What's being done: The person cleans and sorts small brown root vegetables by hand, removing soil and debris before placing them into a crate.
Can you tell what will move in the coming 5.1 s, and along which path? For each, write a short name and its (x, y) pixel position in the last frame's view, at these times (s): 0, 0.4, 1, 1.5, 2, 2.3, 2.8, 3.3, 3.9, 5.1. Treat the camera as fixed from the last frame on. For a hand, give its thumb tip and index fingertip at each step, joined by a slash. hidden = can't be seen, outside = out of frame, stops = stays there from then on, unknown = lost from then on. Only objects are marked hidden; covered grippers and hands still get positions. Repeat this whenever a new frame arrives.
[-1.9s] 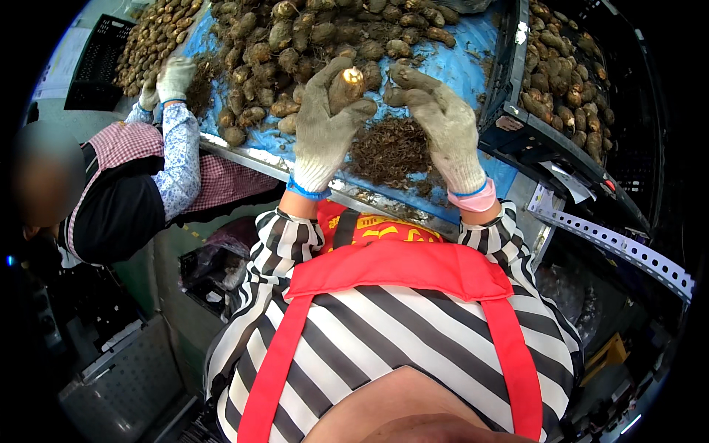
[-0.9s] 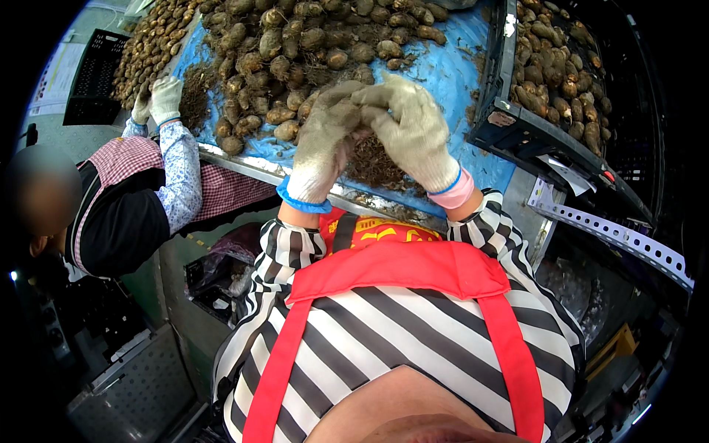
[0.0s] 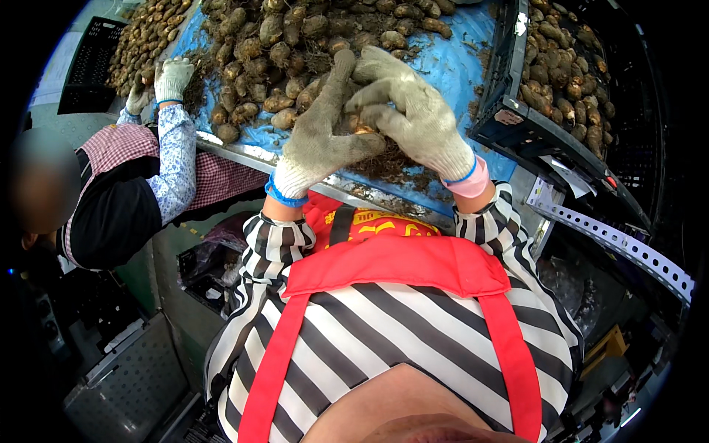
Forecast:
brown taro root with a pale cut tip: (360, 124) (362, 119) (346, 105) (360, 90) (356, 87) (361, 91) (361, 90) (358, 91) (368, 98) (367, 103)
left hand: (384, 143)/(343, 56) (382, 146)/(341, 56) (327, 92)/(361, 81) (358, 99)/(356, 72) (362, 99)/(345, 69) (362, 109)/(345, 70) (357, 111)/(340, 74) (344, 117)/(351, 79) (356, 119)/(353, 79) (363, 116)/(358, 88)
right hand: (368, 109)/(361, 89) (377, 116)/(367, 91) (384, 110)/(381, 84) (378, 103)/(380, 81) (381, 110)/(382, 100) (371, 109)/(382, 102) (379, 112)/(384, 105) (387, 111)/(390, 102) (381, 122)/(388, 114) (381, 116)/(394, 114)

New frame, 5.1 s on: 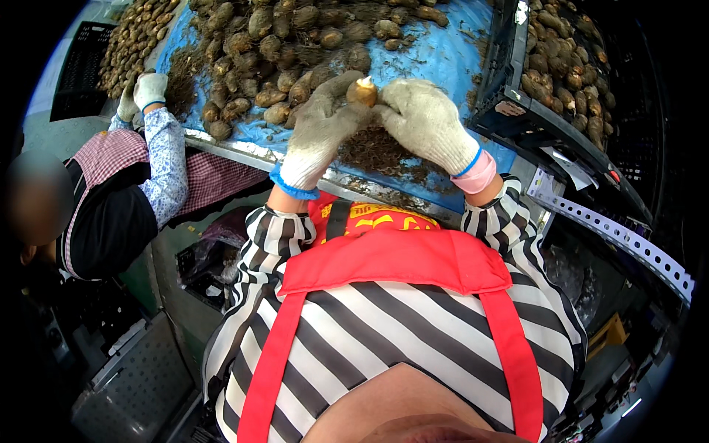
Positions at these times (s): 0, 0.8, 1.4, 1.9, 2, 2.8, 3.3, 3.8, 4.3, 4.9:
brown taro root with a pale cut tip: (361, 94) (354, 94) (353, 92) (365, 94) (363, 94) (357, 96) (362, 110) (354, 97) (342, 94) (365, 103)
left hand: (357, 108)/(351, 79) (341, 111)/(346, 77) (356, 101)/(349, 72) (357, 105)/(356, 67) (357, 102)/(355, 67) (350, 102)/(345, 71) (362, 119)/(358, 82) (339, 111)/(342, 67) (327, 107)/(332, 72) (329, 89)/(359, 78)
right hand: (376, 108)/(390, 105) (392, 106)/(383, 91) (379, 93)/(377, 81) (390, 77)/(392, 72) (395, 89)/(393, 77) (393, 93)/(384, 77) (381, 94)/(376, 85) (393, 103)/(389, 86) (387, 106)/(392, 77) (395, 103)/(390, 83)

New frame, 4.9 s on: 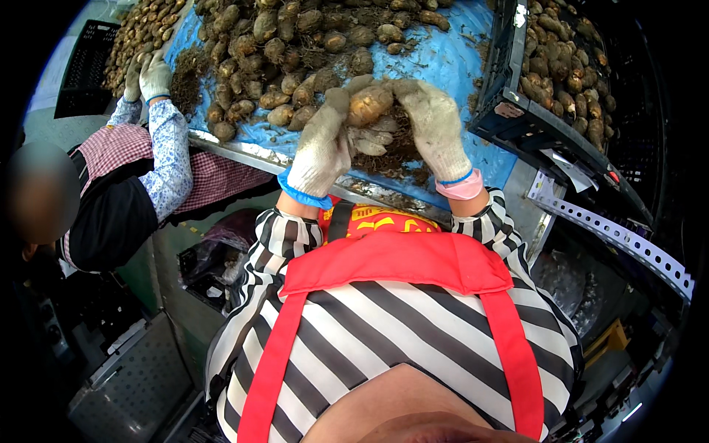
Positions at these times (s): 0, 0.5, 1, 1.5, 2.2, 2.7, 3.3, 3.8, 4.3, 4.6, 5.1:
brown taro root with a pale cut tip: (369, 105) (364, 108) (375, 119) hidden hidden hidden hidden hidden hidden hidden hidden
round dark brown taro root: (302, 117) (302, 117) (302, 117) (302, 117) (302, 117) (336, 114) (345, 102) (354, 108) hidden hidden hidden
oval light brown taro root: (281, 115) (281, 115) (281, 115) (281, 115) (281, 115) (281, 115) (281, 115) (281, 115) (281, 115) (285, 115) (316, 113)
left hand: (333, 91)/(363, 81) (334, 99)/(364, 97) (366, 133)/(382, 124) (101, 39)/(114, 19) (311, 129)/(294, 104) (334, 130)/(333, 100) (341, 121)/(343, 85) (357, 119)/(357, 106) (318, 121)/(321, 110) (293, 122)/(275, 104) (312, 121)/(310, 100)
right hand: (398, 106)/(393, 86) (372, 106)/(372, 89) (400, 102)/(394, 95) (394, 124)/(388, 119) (388, 117)/(383, 112) (354, 120)/(344, 85) (382, 90)/(370, 76) (364, 111)/(360, 92) (536, 54)/outside (385, 59)/(372, 53) (360, 89)/(347, 78)

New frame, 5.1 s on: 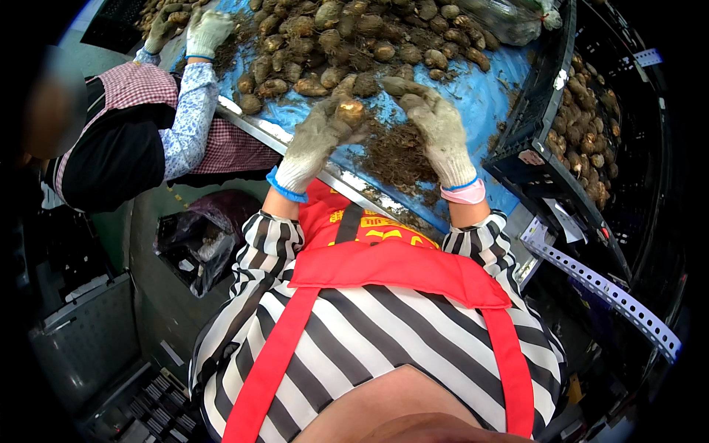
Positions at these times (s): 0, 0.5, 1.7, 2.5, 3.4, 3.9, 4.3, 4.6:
oval light brown taro root: (350, 112) (386, 119) (385, 90) (388, 99) (383, 101) (370, 104) (365, 98) (353, 92)
left hand: (347, 118)/(346, 99) (389, 138)/(391, 116) (394, 104)/(375, 67) (388, 118)/(386, 74) (373, 123)/(382, 69) (379, 122)/(371, 72) (356, 123)/(369, 72) (349, 104)/(361, 66)
right hand: (404, 102)/(393, 88) (392, 117)/(376, 97) (410, 108)/(407, 90) (414, 98)/(406, 84) (420, 75)/(414, 63) (404, 102)/(403, 84) (413, 94)/(405, 75) (401, 98)/(404, 84)

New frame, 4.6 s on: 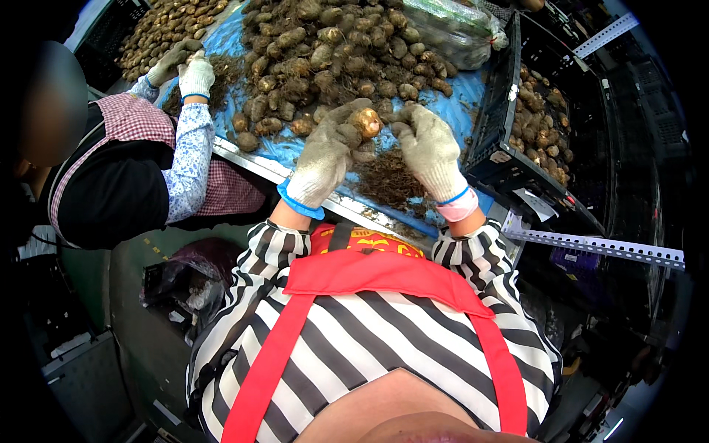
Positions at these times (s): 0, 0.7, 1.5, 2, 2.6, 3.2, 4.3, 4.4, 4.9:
oval light brown taro root: (364, 123) (365, 127) (357, 107) (353, 101) (355, 105) (359, 106) (371, 114) (364, 117) (357, 110)
left hand: (360, 133)/(362, 102) (354, 125)/(362, 107) (332, 94)/(369, 96) (341, 103)/(363, 89) (356, 117)/(359, 87) (353, 124)/(362, 85) (360, 121)/(359, 87) (363, 124)/(362, 87) (360, 119)/(355, 85)
right hand: (397, 127)/(397, 115) (384, 119)/(387, 114) (392, 116)/(391, 101) (393, 116)/(397, 109) (393, 113)/(394, 108) (396, 101)/(394, 92) (384, 146)/(369, 121) (383, 140)/(367, 124) (394, 110)/(387, 106)

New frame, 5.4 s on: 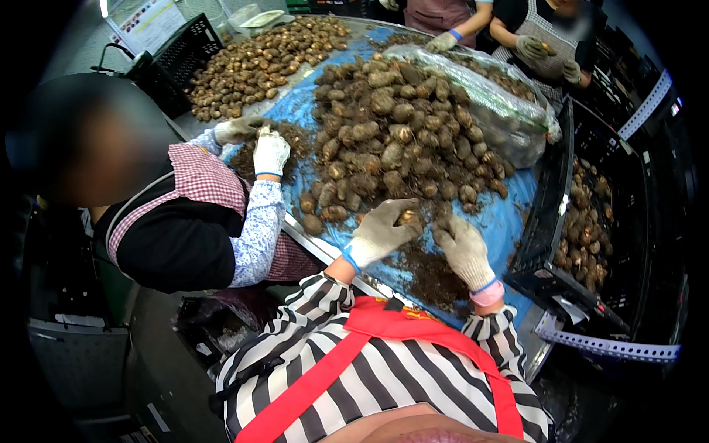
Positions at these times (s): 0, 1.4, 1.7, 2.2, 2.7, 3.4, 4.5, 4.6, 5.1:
elongated hairy taro root: hidden (396, 225) (396, 225) (397, 220) (412, 233) hidden (440, 245) (441, 245) hidden
left hand: (418, 228)/(411, 205) (381, 226)/(389, 221) (363, 232)/(372, 224) (376, 234)/(372, 214) (416, 250)/(408, 217) (409, 252)/(415, 228) (431, 255)/(442, 241) (424, 256)/(446, 247) (432, 228)/(428, 203)
right hand: (440, 233)/(444, 231) (464, 209)/(467, 200) (426, 224)/(431, 220) (396, 228)/(403, 207) (420, 243)/(420, 228) (439, 248)/(434, 246) (464, 218)/(425, 216) (477, 211)/(424, 208) (432, 216)/(441, 197)

